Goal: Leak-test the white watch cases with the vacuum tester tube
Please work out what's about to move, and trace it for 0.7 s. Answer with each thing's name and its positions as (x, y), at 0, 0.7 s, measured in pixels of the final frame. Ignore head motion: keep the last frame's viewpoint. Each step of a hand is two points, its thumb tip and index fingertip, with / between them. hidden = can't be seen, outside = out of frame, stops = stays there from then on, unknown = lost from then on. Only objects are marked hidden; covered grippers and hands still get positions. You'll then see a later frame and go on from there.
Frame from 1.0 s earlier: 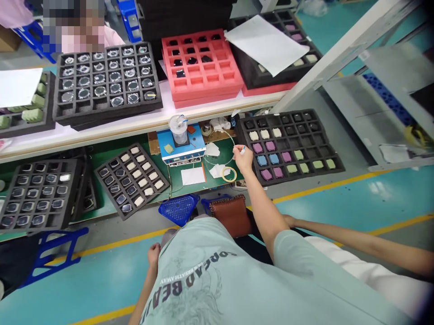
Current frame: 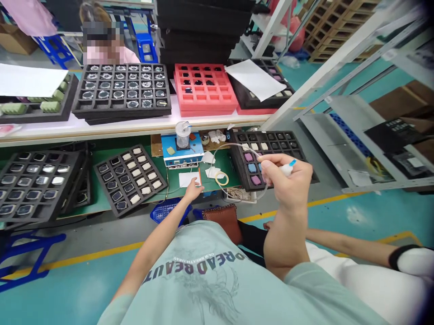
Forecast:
white blue-tipped nozzle with clear tube: (286, 170) (276, 156)
left hand: (204, 188)/(197, 178) (198, 177)/(207, 176)
right hand: (262, 162)/(259, 160) (258, 149)/(254, 150)

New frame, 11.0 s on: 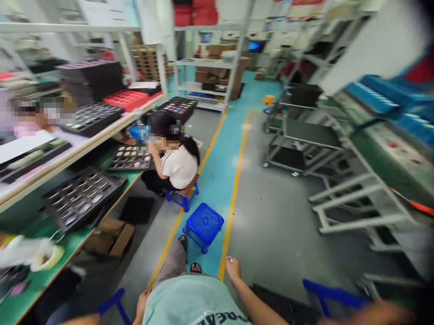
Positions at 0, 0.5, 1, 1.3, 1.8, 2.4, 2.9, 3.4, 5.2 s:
white blue-tipped nozzle with clear tube: (231, 260) (230, 235) (249, 223) (270, 223) (277, 193) (269, 158) (265, 143) (275, 131) (193, 122)
right hand: (227, 257)/(226, 263) (226, 230)/(223, 234) (245, 220)/(244, 224) (260, 222)/(258, 226) (267, 188)/(260, 191) (262, 152)/(260, 159) (260, 136)/(257, 144) (271, 127)/(268, 132) (169, 117)/(168, 120)

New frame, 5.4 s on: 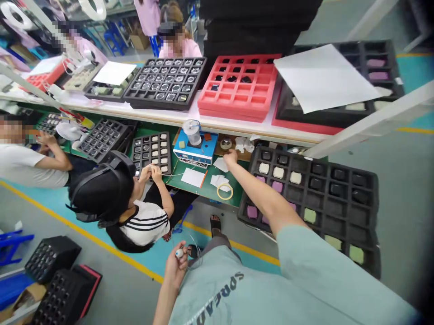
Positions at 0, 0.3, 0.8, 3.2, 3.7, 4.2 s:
white blue-tipped nozzle with clear tube: (180, 254) (180, 256) (184, 251) hidden (183, 252) (185, 246)
right hand: (225, 156)/(227, 150) (226, 145)/(233, 140) (225, 145)/(229, 141) (228, 149)/(233, 144) (239, 146)/(236, 145) (226, 166)/(224, 163)

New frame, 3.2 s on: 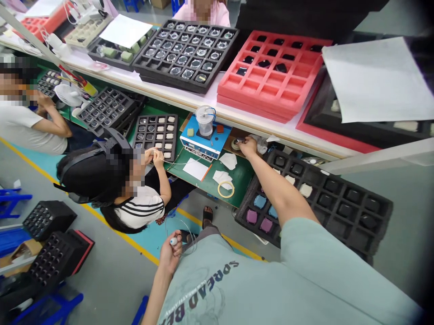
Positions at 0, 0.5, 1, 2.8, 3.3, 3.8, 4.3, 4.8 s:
white blue-tipped nozzle with clear tube: hidden (175, 242) (178, 236) (174, 238) (177, 244) (177, 236) (180, 234) (193, 244)
white wiping cloth: (229, 161) (229, 161) (228, 160) (233, 171) (249, 148) (247, 147) (246, 153) (246, 153)
right hand: (238, 143)/(244, 139) (250, 143)/(247, 141) (231, 161)/(229, 157) (234, 169)/(235, 164) (249, 148)/(254, 146) (243, 154)/(249, 147) (228, 173)/(228, 176) (191, 256)/(190, 244)

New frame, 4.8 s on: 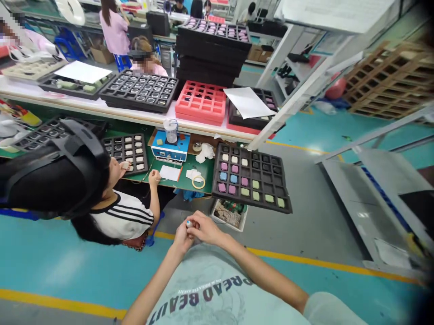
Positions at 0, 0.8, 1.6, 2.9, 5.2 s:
white blue-tipped nozzle with clear tube: (189, 224) (206, 224) (207, 218) (187, 195) (174, 214)
left hand: (193, 220)/(191, 222) (193, 223)/(199, 227) (187, 218)/(186, 216) (191, 197)/(191, 197) (180, 209)/(179, 213)
right hand: (190, 231)/(186, 223) (205, 227)/(204, 224) (206, 220)/(206, 216) (189, 195)/(186, 190) unknown

